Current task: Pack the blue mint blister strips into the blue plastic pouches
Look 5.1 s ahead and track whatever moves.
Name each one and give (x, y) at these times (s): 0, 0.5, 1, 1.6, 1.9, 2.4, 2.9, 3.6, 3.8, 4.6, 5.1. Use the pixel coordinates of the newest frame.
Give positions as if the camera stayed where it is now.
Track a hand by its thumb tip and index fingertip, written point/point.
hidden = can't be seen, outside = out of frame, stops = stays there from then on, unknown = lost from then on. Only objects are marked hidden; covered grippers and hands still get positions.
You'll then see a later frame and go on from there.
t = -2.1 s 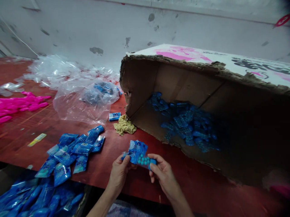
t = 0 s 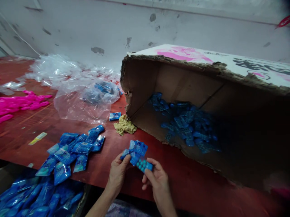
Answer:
blue plastic pouch: (130, 157) (133, 159) (139, 159) (140, 165) (141, 167) (140, 164) (138, 165) (94, 145) stops
blue mint blister strip: (143, 165) (140, 168) (143, 166) (141, 173) (143, 172) hidden hidden hidden hidden hidden hidden
blue plastic pouch: (139, 147) (139, 147) (139, 147) (139, 147) (139, 147) (139, 147) (139, 147) (139, 147) (139, 147) (139, 147) (133, 148)
left hand: (131, 155)/(132, 155) (135, 156)/(135, 159) (140, 159)/(144, 158) (140, 167)/(148, 163) (142, 168)/(148, 168) (144, 164)/(150, 162) (141, 169)/(146, 169) (102, 155)/(110, 151) (126, 158)/(128, 158) (111, 148)/(110, 142) (124, 155)/(124, 150)
right hand: (146, 169)/(146, 161) (144, 172)/(142, 162) (144, 169)/(148, 157) (139, 190)/(146, 154) (144, 185)/(146, 155) (147, 173)/(146, 154) (143, 180)/(140, 158) (141, 150)/(140, 143) (141, 147)/(139, 148) (126, 131)/(126, 127) (141, 147)/(139, 145)

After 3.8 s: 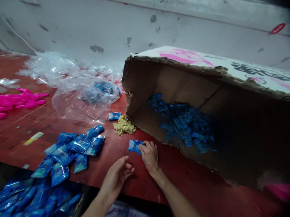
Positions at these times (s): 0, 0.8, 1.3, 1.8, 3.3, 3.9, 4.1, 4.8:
blue plastic pouch: (136, 146) (136, 146) (131, 148) (132, 151) (140, 153) (142, 156) (142, 158) (148, 154)
left hand: (126, 158)/(128, 158) (110, 148)/(109, 142) (123, 155)/(124, 150) (134, 152)/(135, 152) (141, 152)/(141, 154) (140, 152)/(140, 152) (140, 152)/(139, 156) (140, 145)/(138, 141)
right hand: (141, 147)/(138, 148) (125, 131)/(126, 127) (140, 147)/(138, 145) (138, 154)/(138, 147) (142, 151)/(143, 156) (142, 151)/(141, 155) (141, 151)/(142, 156) (150, 148)/(149, 152)

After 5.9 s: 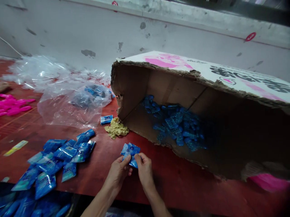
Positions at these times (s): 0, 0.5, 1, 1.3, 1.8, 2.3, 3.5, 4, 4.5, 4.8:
blue mint blister strip: hidden (161, 137) (157, 138) (155, 138) (142, 160) (140, 161) (146, 161) (141, 165) (143, 165) (139, 168)
left hand: (133, 155)/(132, 159) (132, 155)/(131, 159) (126, 155)/(127, 160) (124, 154)/(126, 159) (123, 155)/(125, 159) (122, 156)/(125, 159) (122, 156)/(126, 160) (122, 158)/(125, 158) (121, 157)/(125, 160) (122, 157)/(126, 161)
right hand: (136, 154)/(135, 161) (139, 154)/(138, 151) unknown

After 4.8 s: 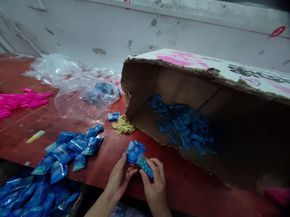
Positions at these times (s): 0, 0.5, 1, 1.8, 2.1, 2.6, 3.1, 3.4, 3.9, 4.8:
blue plastic pouch: (132, 157) (133, 158) (133, 158) (132, 157) (132, 157) (133, 157) (133, 160) (136, 165) (138, 166) (104, 150)
blue mint blister strip: (145, 166) (144, 167) (143, 167) (140, 166) (144, 165) (142, 166) (138, 169) (138, 174) hidden hidden
left hand: (128, 154)/(131, 158) (130, 155)/(133, 155) (132, 155)/(132, 154) (136, 156)/(137, 155) (138, 155)/(139, 156) (137, 157)/(139, 160) (134, 157)/(138, 157) (137, 165)/(144, 162) (141, 166)/(146, 164) (87, 149)/(103, 143)
right hand: (144, 169)/(146, 159) (144, 172)/(145, 163) (143, 173)/(143, 164) (143, 171)/(141, 159) (145, 168)/(146, 160) (143, 167)/(143, 162) (141, 173)/(143, 157) (144, 184)/(144, 155) (147, 175)/(146, 157) (141, 160)/(138, 151)

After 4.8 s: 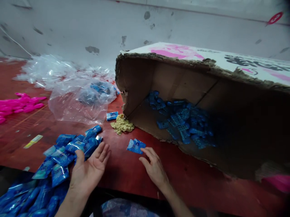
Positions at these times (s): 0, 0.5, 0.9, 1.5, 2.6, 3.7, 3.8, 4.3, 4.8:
blue plastic pouch: (103, 150) (85, 143) stops
blue plastic pouch: (136, 146) (136, 146) (136, 146) (133, 145) (139, 147) (138, 151) (138, 152) (135, 154) (134, 156)
blue mint blister strip: hidden hidden hidden hidden hidden (153, 156) (150, 158) (147, 158) (144, 162)
left hand: (86, 150)/(102, 143) (126, 152)/(127, 150) (117, 132)/(118, 126) (125, 150)/(125, 146) (143, 145)/(142, 150) (136, 150)/(136, 155) (136, 150)/(136, 156) (134, 151)/(136, 158) (134, 151)/(136, 154)
right hand: (141, 158)/(138, 149) (138, 146)/(137, 143) (128, 135)/(129, 128) (142, 144)/(140, 146) (146, 147)/(144, 152) (152, 160)/(149, 151) (150, 161)/(148, 151) (149, 164)/(143, 157) (144, 166)/(142, 156)

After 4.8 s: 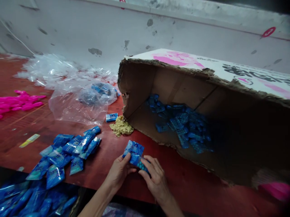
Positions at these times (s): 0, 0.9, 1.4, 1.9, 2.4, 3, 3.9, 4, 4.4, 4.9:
blue plastic pouch: (133, 159) (135, 160) (136, 164) (138, 167) (135, 162) (135, 163) (137, 166) (138, 167) (94, 146) (102, 152)
blue mint blister strip: (143, 165) (142, 167) (140, 171) hidden hidden hidden hidden hidden hidden hidden
left hand: (133, 154)/(134, 157) (136, 156)/(137, 159) (136, 162)/(140, 158) (139, 166)/(144, 161) (138, 162)/(141, 160) (130, 155)/(132, 154) (139, 165)/(145, 161) (139, 164)/(145, 162) (99, 152)/(93, 144) (134, 158)/(131, 156)
right hand: (143, 170)/(140, 160) (142, 171)/(142, 159) (141, 178)/(145, 152) (143, 180)/(143, 152) (140, 169)/(141, 157) (137, 172)/(141, 158) (141, 180)/(143, 153) (140, 179)/(143, 153) (141, 155)/(139, 147) (142, 147)/(140, 149)

